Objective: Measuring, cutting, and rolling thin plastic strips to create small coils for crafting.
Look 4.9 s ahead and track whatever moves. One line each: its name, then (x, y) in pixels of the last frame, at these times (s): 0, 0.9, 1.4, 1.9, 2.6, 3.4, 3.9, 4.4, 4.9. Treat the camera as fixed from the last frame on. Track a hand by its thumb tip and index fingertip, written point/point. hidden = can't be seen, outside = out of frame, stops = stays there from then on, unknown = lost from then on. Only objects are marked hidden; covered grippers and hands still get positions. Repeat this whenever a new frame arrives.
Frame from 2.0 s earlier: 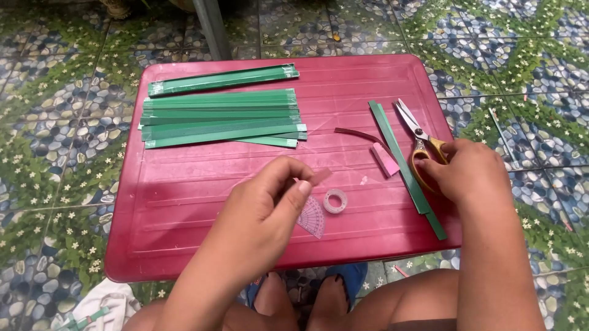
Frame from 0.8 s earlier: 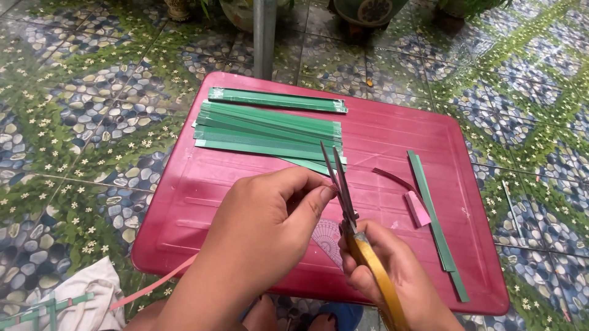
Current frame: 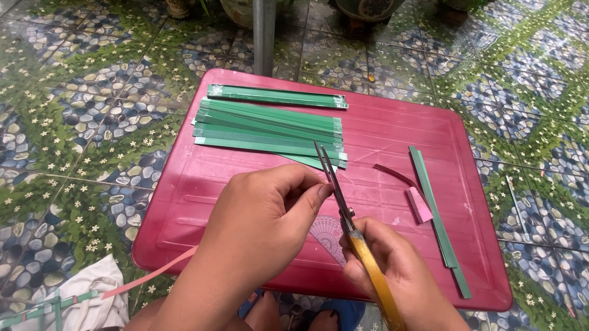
yellow-handled scissors: (352, 232) (352, 229) (352, 233) (364, 227) (476, 187) (493, 195) stops
long reddish-pink plastic strip: (175, 262) (175, 262) (171, 271) (180, 279) (342, 189) (325, 246) (350, 211) (340, 268) (339, 264)
translucent pink protractor: (328, 235) (328, 235) (328, 235) (328, 235) (328, 235) (328, 235) (328, 235) (335, 231) (397, 190)
left hand: (325, 190)/(328, 200) (326, 189)/(325, 202) (320, 190)/(323, 203) (337, 202)/(336, 220) (335, 197)/(345, 193) (340, 176)/(340, 169) (298, 160)/(296, 152) (345, 184)/(346, 181) (346, 190)/(346, 185)
right hand: (342, 263)/(340, 250) (343, 263)/(341, 249) (338, 259)/(347, 259) (349, 254)/(354, 249) (462, 201)/(477, 209) (377, 211)/(375, 201) (337, 238)/(350, 226) (325, 251)/(335, 221) (393, 191)/(388, 198)

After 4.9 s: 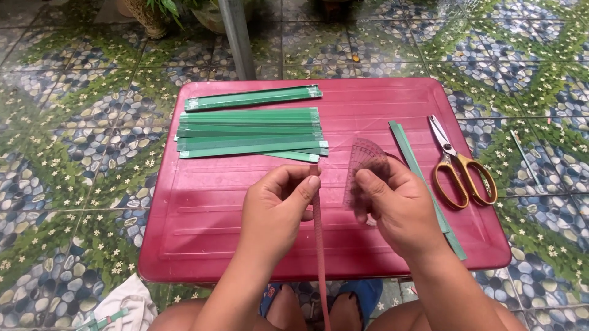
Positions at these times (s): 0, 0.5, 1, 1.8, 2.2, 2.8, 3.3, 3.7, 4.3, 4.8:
long reddish-pink plastic strip: (320, 250) (329, 256) (332, 259) (329, 258) (330, 259) (331, 261) (331, 261) (323, 258) (293, 268) (297, 279)
translucent pink protractor: (364, 170) (355, 175) (355, 174) (359, 172) (359, 171) (359, 173) (359, 173) (366, 173) (372, 179) (354, 201)
left hand: (316, 179)/(318, 174) (331, 187)/(332, 178) (332, 189)/(333, 181) (334, 194)/(336, 182) (335, 198)/(338, 183) (334, 198)/(337, 184) (334, 197)/(337, 186) (325, 193)/(327, 187) (315, 193)/(318, 187) (341, 198)/(340, 193)
right hand: (361, 172)/(357, 180) (346, 186)/(343, 178) (347, 184)/(343, 174) (350, 185)/(349, 176) (352, 180)/(350, 177) (351, 182)/(349, 179) (350, 183)/(349, 178) (365, 183)/(357, 154) (391, 185)/(381, 161) (344, 200)/(333, 183)

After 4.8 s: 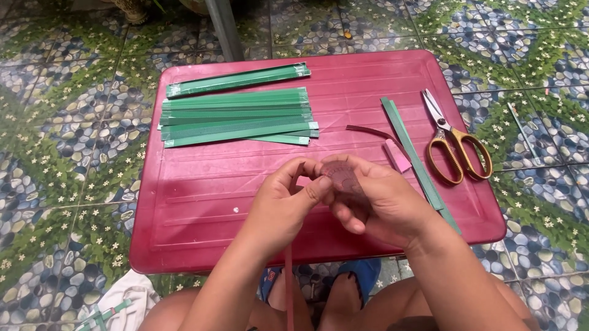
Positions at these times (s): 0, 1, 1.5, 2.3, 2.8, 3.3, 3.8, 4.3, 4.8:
small roll of clear tape: (354, 192) (333, 185) (328, 177) (331, 178) (328, 178) (331, 185) stops
left hand: (331, 179)/(330, 173) (336, 184)/(335, 159) (336, 182)/(323, 163) (331, 178)/(328, 167) (342, 194)/(323, 170) (320, 174)/(329, 165) (329, 182)/(330, 165) (328, 181)/(331, 165) (333, 185)/(330, 168)
right hand: (334, 181)/(322, 164) (347, 192)/(330, 164) (341, 189)/(340, 153) (330, 198)/(329, 164) (319, 195)/(330, 159) (318, 211)/(323, 169) (322, 206)/(340, 180) (323, 209)/(348, 189) (325, 189)/(341, 172)

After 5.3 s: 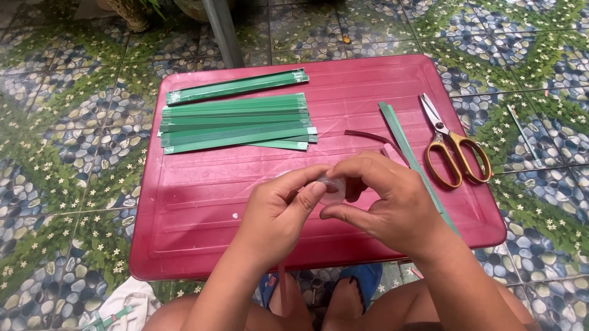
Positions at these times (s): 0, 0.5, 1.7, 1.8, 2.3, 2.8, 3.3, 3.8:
left hand: (321, 186)/(331, 169) (319, 184)/(333, 173) (333, 192)/(317, 184) (333, 191)/(319, 176) (328, 190)/(326, 177) (326, 189)/(326, 179) (327, 187)/(327, 176) (323, 182)/(321, 177)
right hand: (321, 213)/(332, 176) (319, 216)/(340, 194) (323, 195)/(332, 159) (321, 194)/(328, 176) (318, 203)/(316, 179) (320, 200)/(316, 182) (322, 196)/(326, 173) (321, 196)/(332, 171)

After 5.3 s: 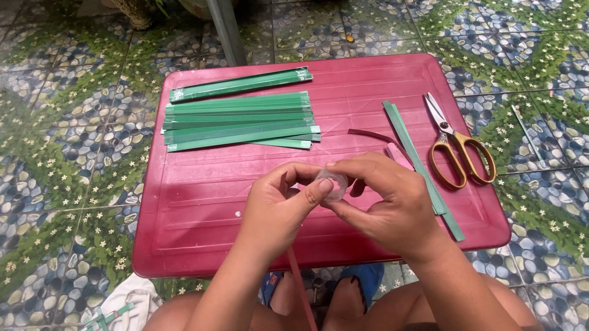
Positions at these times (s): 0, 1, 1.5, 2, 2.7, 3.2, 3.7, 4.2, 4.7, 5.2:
small roll of clear tape: (331, 184) (332, 192) (332, 195) (332, 198) (332, 198) (332, 196) (331, 194) (328, 182) (338, 174) (332, 182)
left hand: (329, 185)/(327, 176) (329, 185)/(332, 173) (332, 187)/(333, 178) (333, 191)/(334, 183) (333, 190)/(334, 182) (333, 188)/(332, 179) (331, 186)/(330, 177) (325, 178)/(324, 166) (324, 179)/(320, 177) (318, 186)/(315, 194)
right hand: (320, 194)/(328, 171) (323, 205)/(332, 176) (326, 211)/(339, 192) (325, 213)/(340, 197) (324, 209)/(343, 197) (324, 207)/(345, 194) (326, 206)/(344, 189) (323, 199)/(335, 186) (341, 172)/(341, 168) (334, 179)/(332, 177)

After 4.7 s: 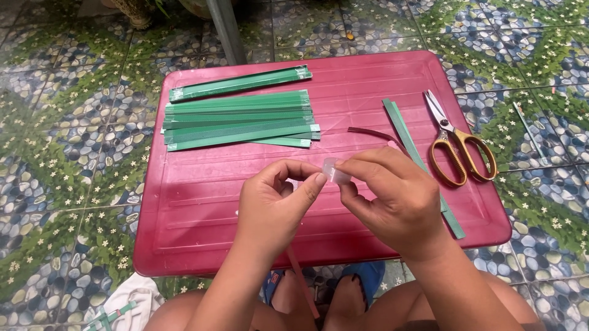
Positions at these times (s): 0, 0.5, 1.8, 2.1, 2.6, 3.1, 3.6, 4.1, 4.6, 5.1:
long reddish-pink plastic strip: (294, 260) (285, 265) (255, 264) (261, 260) (270, 253) (295, 255) (305, 254) (311, 253) (299, 238) (306, 234)
translucent pink protractor: hidden hidden (287, 194) (284, 185) (303, 191) (320, 187) (336, 191) (318, 197) (324, 182) (329, 177)
small roll of clear tape: (336, 172) (330, 180) (349, 168) (353, 167) (354, 156) (369, 149) (352, 155) (361, 158) (371, 150) (376, 148)
left hand: (322, 177)/(318, 175) (316, 184)/(313, 192) (277, 179)/(282, 178) (296, 196)/(267, 179) (300, 179)/(302, 174) (312, 171)/(311, 172) (324, 169)/(324, 176) (304, 163)/(310, 170) (302, 164)/(304, 162) (310, 167)/(304, 153)
right hand: (339, 170)/(339, 166) (332, 177)/(330, 175) (346, 170)/(350, 170) (345, 174)/(356, 172) (346, 170)/(348, 167) (351, 163)/(359, 154) (330, 180)/(344, 161) (340, 184)/(354, 164) (343, 173)/(363, 157) (347, 170)/(368, 152)

